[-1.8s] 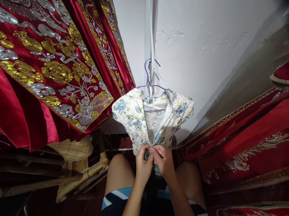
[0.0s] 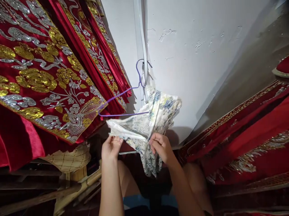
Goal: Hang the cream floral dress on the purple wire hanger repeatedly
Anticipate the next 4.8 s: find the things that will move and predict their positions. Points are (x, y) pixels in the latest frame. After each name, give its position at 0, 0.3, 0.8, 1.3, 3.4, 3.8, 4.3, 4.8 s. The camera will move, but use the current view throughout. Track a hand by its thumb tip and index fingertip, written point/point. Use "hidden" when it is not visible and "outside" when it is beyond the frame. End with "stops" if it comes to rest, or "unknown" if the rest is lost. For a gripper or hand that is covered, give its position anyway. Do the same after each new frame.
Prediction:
cream floral dress: (150, 127) (153, 146) (155, 184) (153, 163) (154, 135) (156, 131) (122, 168) (151, 130)
purple wire hanger: (135, 99) (135, 99) (135, 99) (135, 99) (145, 91) (115, 96) (110, 151) (154, 85)
left hand: (112, 133)/(113, 128) (129, 142)/(130, 145) (159, 156)/(164, 158) (129, 160)/(122, 166) (117, 105)/(119, 107) (115, 93)/(115, 103) (138, 112)/(140, 129) (122, 136)/(132, 131)
right hand: (149, 141)/(151, 147) (160, 158)/(167, 164) (157, 169)/(147, 177) (168, 137)/(171, 135) (196, 100)/(187, 101) (197, 99)/(168, 105) (165, 139)/(164, 147) (207, 96)/(201, 101)

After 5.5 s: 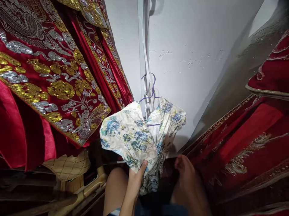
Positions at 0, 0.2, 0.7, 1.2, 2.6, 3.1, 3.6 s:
cream floral dress: (144, 139) (143, 140) (151, 136) (149, 134) (162, 148) (165, 184) (163, 170)
left hand: (148, 161)/(142, 151) (151, 161)/(148, 153) (152, 163)/(145, 153) (160, 160)/(163, 164) (126, 142)/(128, 145) (168, 154)/(170, 159) unknown
right hand: (182, 153)/(179, 156) (160, 149)/(162, 158) (154, 163)/(152, 173) (162, 107)/(158, 111) (178, 150)/(181, 161) (169, 165)/(165, 179) (177, 140)/(172, 134)

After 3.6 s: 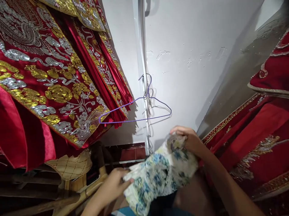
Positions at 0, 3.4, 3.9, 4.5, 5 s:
cream floral dress: (160, 173) hidden (137, 140) (137, 139) (149, 133)
purple wire hanger: (140, 109) hidden (143, 103) stops
right hand: (175, 142)/(170, 136) (190, 169)/(164, 162) (157, 154)/(155, 157) (158, 157)/(163, 166) (148, 163)/(152, 170)

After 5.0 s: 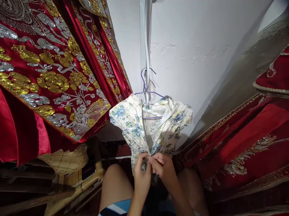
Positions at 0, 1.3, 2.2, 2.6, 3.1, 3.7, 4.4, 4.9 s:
cream floral dress: (149, 129) (145, 127) (158, 133) (162, 163) (159, 169) (140, 144) (148, 139) (154, 133)
purple wire hanger: (147, 101) (147, 101) (147, 101) (147, 101) (147, 101) (147, 101) (150, 98) (145, 91)
left hand: (150, 159)/(150, 158) (140, 98)/(141, 100) unknown
right hand: (148, 159)/(151, 166) (148, 112)/(152, 118) (164, 149)/(168, 157) (159, 161)/(158, 154) (162, 162)/(155, 156) (157, 115)/(155, 114) (173, 110)/(183, 92) (176, 103)/(172, 106)

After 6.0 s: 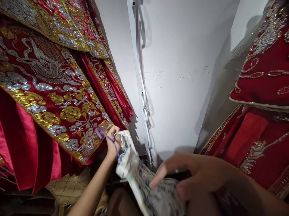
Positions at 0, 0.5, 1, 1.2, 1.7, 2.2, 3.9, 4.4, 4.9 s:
cream floral dress: (144, 183) (134, 177) (151, 151) (152, 154) (141, 154) (139, 150) (150, 142) (164, 158) (172, 203)
purple wire hanger: (114, 144) (131, 129) (149, 112) (146, 118) (145, 120) stops
right hand: (175, 199)/(153, 189) (174, 145)/(173, 154) (185, 116)/(182, 119) (186, 121)/(180, 123) (169, 151)/(168, 158) (157, 162)/(158, 173) (150, 158)/(152, 164) (169, 174)/(177, 185) (174, 192)/(174, 194)

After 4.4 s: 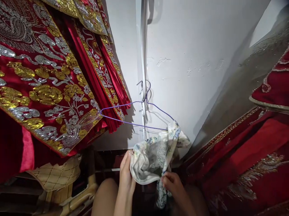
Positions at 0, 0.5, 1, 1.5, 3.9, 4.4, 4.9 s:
cream floral dress: (157, 157) (159, 208) (139, 160) (139, 152) hidden hidden (137, 155)
purple wire hanger: (141, 115) (141, 115) (141, 115) (149, 116) hidden hidden (144, 115)
left hand: (132, 152)/(135, 152) (160, 180)/(170, 178) (110, 148)/(111, 152) (119, 120)/(121, 115) unknown
right hand: (160, 174)/(167, 185) (162, 197)/(162, 197) (155, 125)/(151, 120) (162, 128)/(169, 133) unknown

